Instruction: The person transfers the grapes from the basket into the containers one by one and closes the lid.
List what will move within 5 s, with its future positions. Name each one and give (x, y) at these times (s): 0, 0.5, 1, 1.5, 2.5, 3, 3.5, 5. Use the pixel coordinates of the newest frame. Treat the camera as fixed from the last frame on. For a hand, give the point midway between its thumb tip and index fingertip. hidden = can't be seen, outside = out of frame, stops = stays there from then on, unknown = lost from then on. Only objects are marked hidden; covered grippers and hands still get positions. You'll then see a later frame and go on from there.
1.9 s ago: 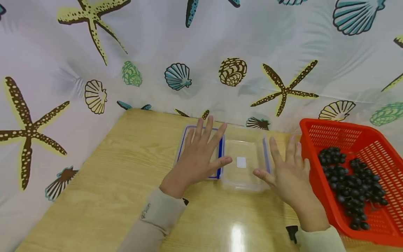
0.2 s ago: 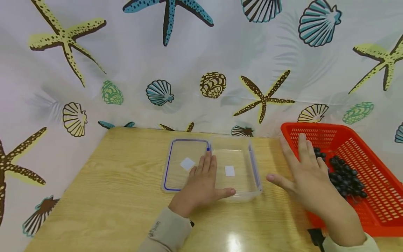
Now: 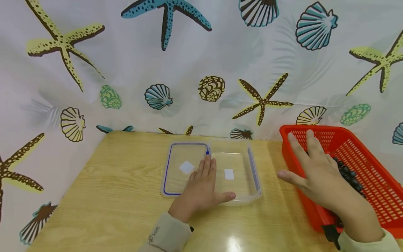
small bunch of dark grapes: (310, 164) (310, 164) (310, 164) (310, 164) (308, 154) (305, 156) (315, 148) (315, 132)
right hand: (264, 150) (278, 132) (282, 137) (284, 151) (289, 151) (288, 161) (288, 155) (285, 134)

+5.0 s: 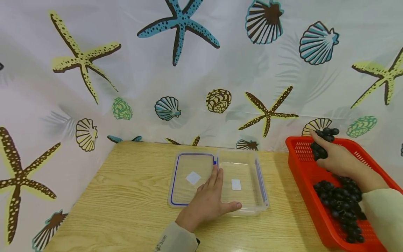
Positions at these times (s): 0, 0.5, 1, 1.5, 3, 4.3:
small bunch of dark grapes: (322, 143) (308, 138) (274, 142) (250, 151) (228, 176) (229, 176)
right hand: (290, 144) (278, 138) (249, 141) (227, 151) (214, 169) (259, 144)

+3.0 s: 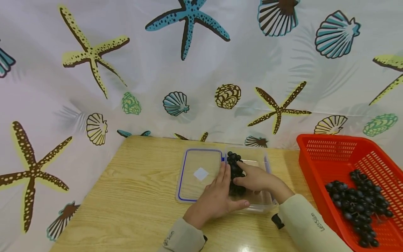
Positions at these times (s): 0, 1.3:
right hand: (221, 166) (268, 141)

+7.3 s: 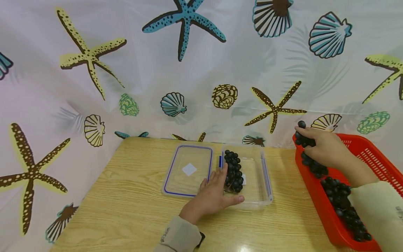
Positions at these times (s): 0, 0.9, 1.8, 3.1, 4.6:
bunch of dark grapes with stem: (311, 151) (274, 153) (248, 171) (251, 174) (251, 174)
right hand: (280, 136) (247, 137) (230, 152) (259, 138) (298, 172)

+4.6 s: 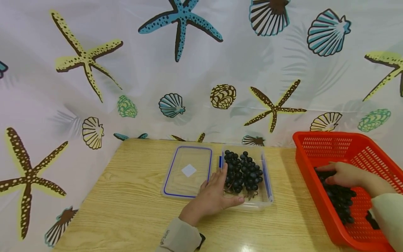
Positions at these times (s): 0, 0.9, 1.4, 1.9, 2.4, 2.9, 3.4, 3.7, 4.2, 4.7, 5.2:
large bunch of dark grapes: (338, 195) (332, 182) (328, 176) (325, 150) (307, 143) (278, 148) (251, 164) (241, 170) (236, 173) (234, 171) (233, 169)

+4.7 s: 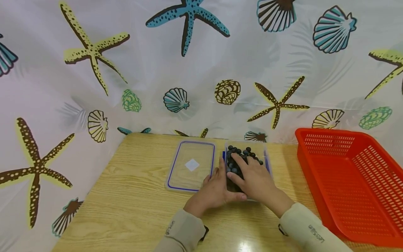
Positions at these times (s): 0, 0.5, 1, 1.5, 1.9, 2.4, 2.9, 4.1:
large bunch of dark grapes: (238, 166) (236, 164) hidden hidden hidden (253, 168) stops
left hand: (221, 169) (221, 169) (221, 169) (221, 170) (223, 171) (197, 164) (179, 162) (176, 151)
right hand: (217, 159) (216, 158) (216, 156) (216, 155) (216, 151) (195, 155) (191, 161) (195, 158)

